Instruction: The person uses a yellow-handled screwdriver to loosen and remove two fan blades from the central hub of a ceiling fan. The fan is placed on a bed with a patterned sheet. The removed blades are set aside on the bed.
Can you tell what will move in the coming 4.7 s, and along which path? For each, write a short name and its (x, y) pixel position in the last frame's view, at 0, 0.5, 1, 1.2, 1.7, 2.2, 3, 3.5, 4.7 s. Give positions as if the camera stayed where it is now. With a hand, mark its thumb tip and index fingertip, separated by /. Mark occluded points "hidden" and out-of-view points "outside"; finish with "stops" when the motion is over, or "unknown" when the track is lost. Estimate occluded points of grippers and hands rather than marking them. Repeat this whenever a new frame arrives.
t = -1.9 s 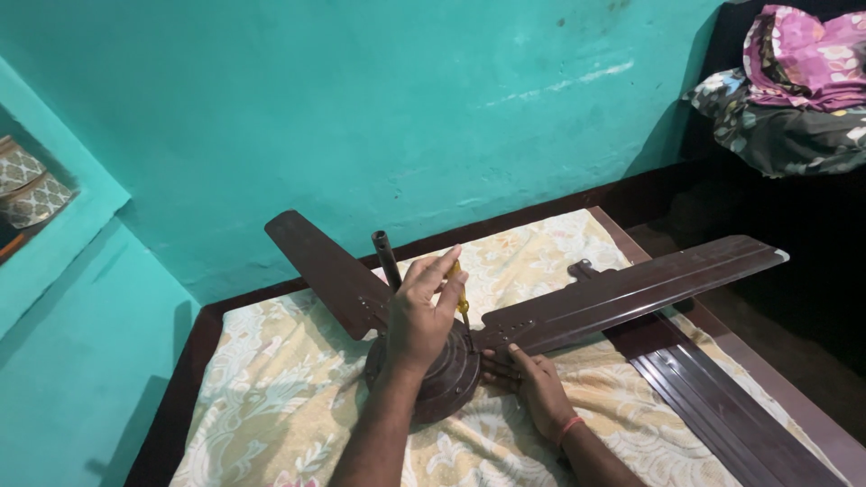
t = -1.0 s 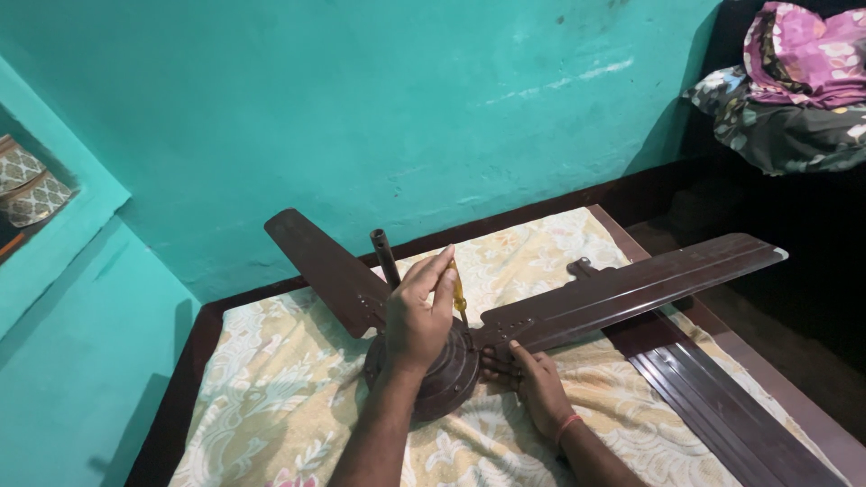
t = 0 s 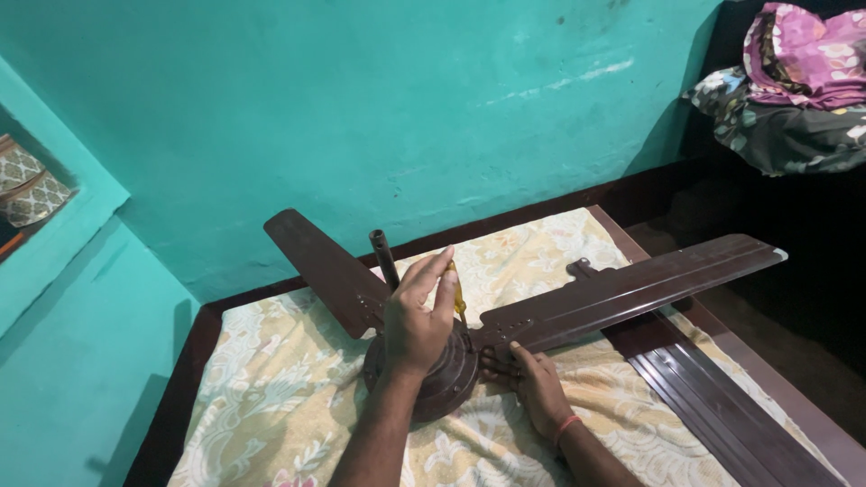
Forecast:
right hand: (514, 342)/(489, 350) (515, 342)/(490, 348) (514, 342)/(489, 350) (515, 343)/(489, 347) (515, 342)/(488, 348) (515, 342)/(489, 349) (516, 342)/(490, 346) (515, 342)/(490, 349) (488, 349)/(478, 340)

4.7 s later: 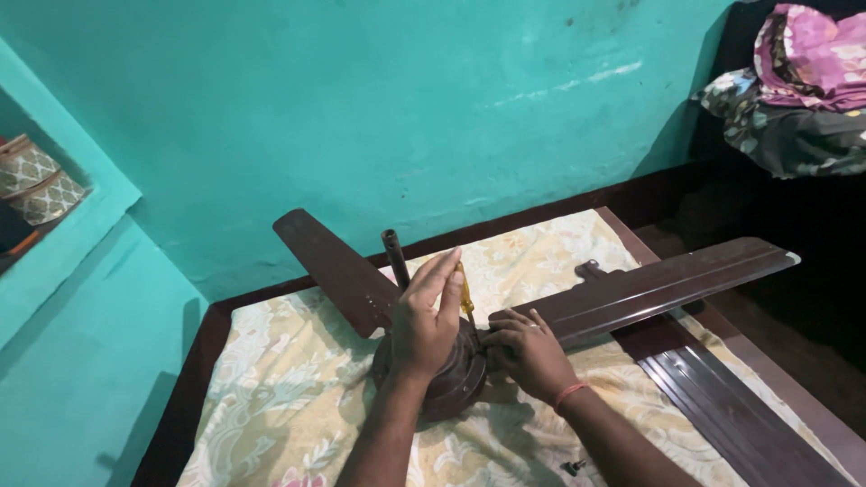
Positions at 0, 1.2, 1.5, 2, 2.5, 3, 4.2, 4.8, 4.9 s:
right hand: (494, 352)/(484, 342) (504, 369)/(493, 325) (505, 368)/(492, 325) (499, 369)/(491, 324) (499, 366)/(488, 337) (499, 364)/(484, 338) (502, 363)/(484, 342) stops

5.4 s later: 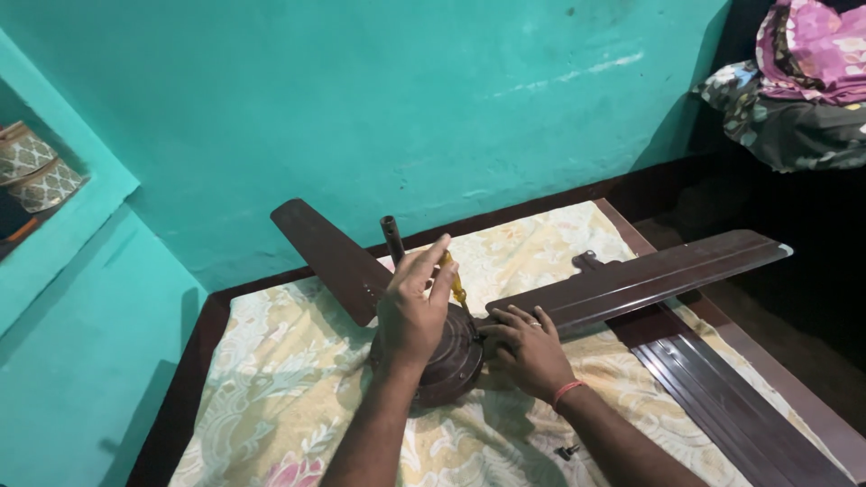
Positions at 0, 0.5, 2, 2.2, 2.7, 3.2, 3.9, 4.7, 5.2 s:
yellow-handled screwdriver: (459, 291) (464, 292) (464, 296) (455, 312) (438, 325) (454, 293) (457, 289) stops
small dark screw: (478, 340) (478, 340) (485, 339) (512, 373) hidden hidden hidden hidden hidden
left hand: (451, 266)/(445, 239) (457, 260)/(453, 235) (455, 266)/(441, 245) (436, 279)/(427, 261) (418, 298)/(409, 279) (440, 267)/(428, 247) (443, 263)/(436, 244) (449, 268)/(445, 247) (451, 265)/(450, 244)
right hand: (496, 353)/(482, 331) (499, 353)/(481, 329) (490, 349)/(486, 339) (513, 386)/(514, 380) (574, 455)/(564, 436) (499, 352)/(492, 313) (514, 364)/(485, 318) stops

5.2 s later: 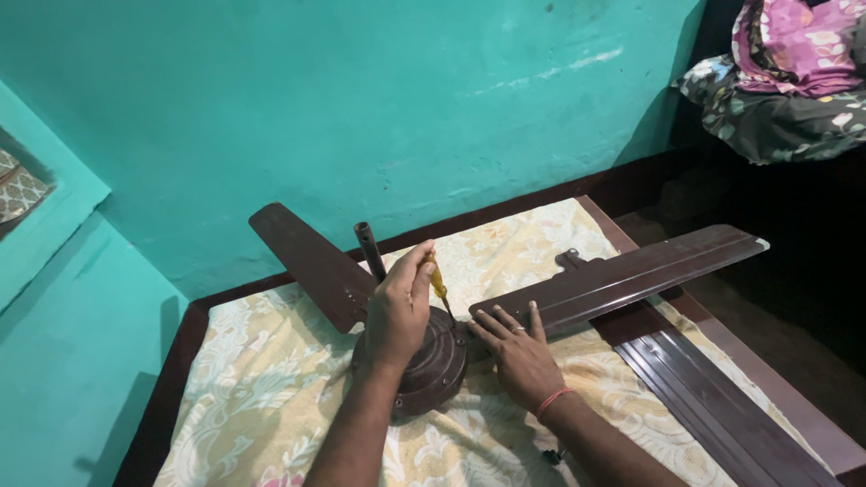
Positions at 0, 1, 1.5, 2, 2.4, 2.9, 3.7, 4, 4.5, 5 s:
left hand: (428, 264)/(427, 243) (433, 259)/(436, 233) (434, 256)/(435, 229) (447, 254)/(434, 226) (439, 250)/(437, 225) (437, 245)/(437, 219) (448, 259)/(443, 223) (440, 251)/(442, 220) (450, 254)/(444, 226) (445, 247)/(438, 218)
right hand: (502, 357)/(467, 317) (499, 325)/(488, 324) (488, 330)/(470, 335) stops

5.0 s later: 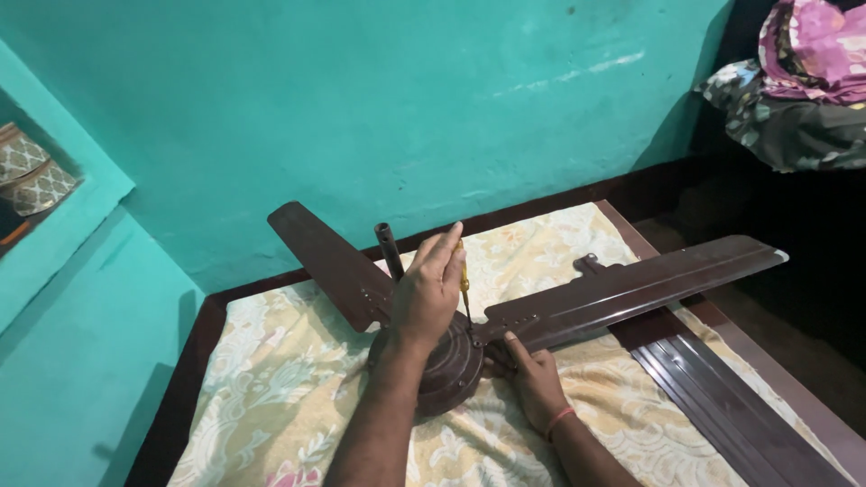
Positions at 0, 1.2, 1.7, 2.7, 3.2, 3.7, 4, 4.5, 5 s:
brown fan blade: (636, 287) (621, 296) stops
left hand: (464, 250)/(458, 221) (464, 249)/(461, 229) (472, 256)/(472, 232) (463, 249)/(457, 230) (461, 252)/(464, 228) (465, 255)/(471, 226) (469, 254)/(460, 230) (467, 254)/(460, 230) (465, 259)/(477, 230)

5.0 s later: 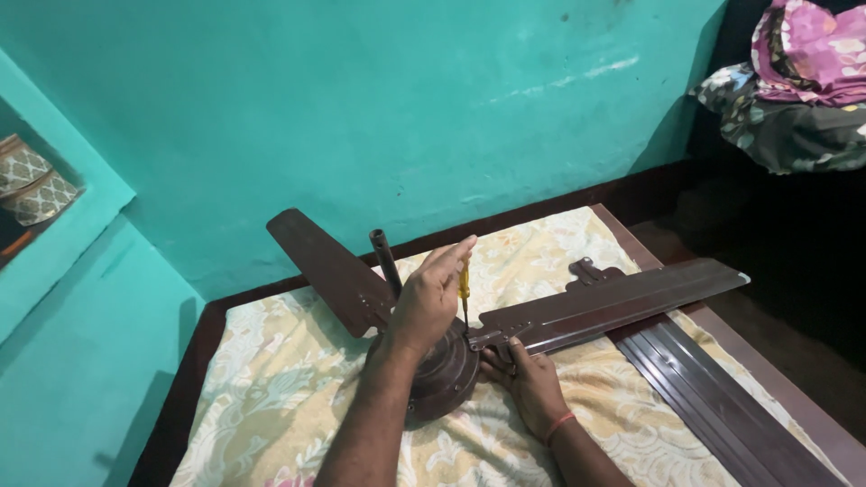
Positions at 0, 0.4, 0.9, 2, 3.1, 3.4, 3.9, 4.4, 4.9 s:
left hand: (461, 265)/(473, 236) (463, 256)/(463, 232) (458, 256)/(457, 228) stops
right hand: (515, 340)/(494, 347) (515, 340)/(495, 349) (518, 338)/(498, 355) (540, 328)/(502, 332) stops

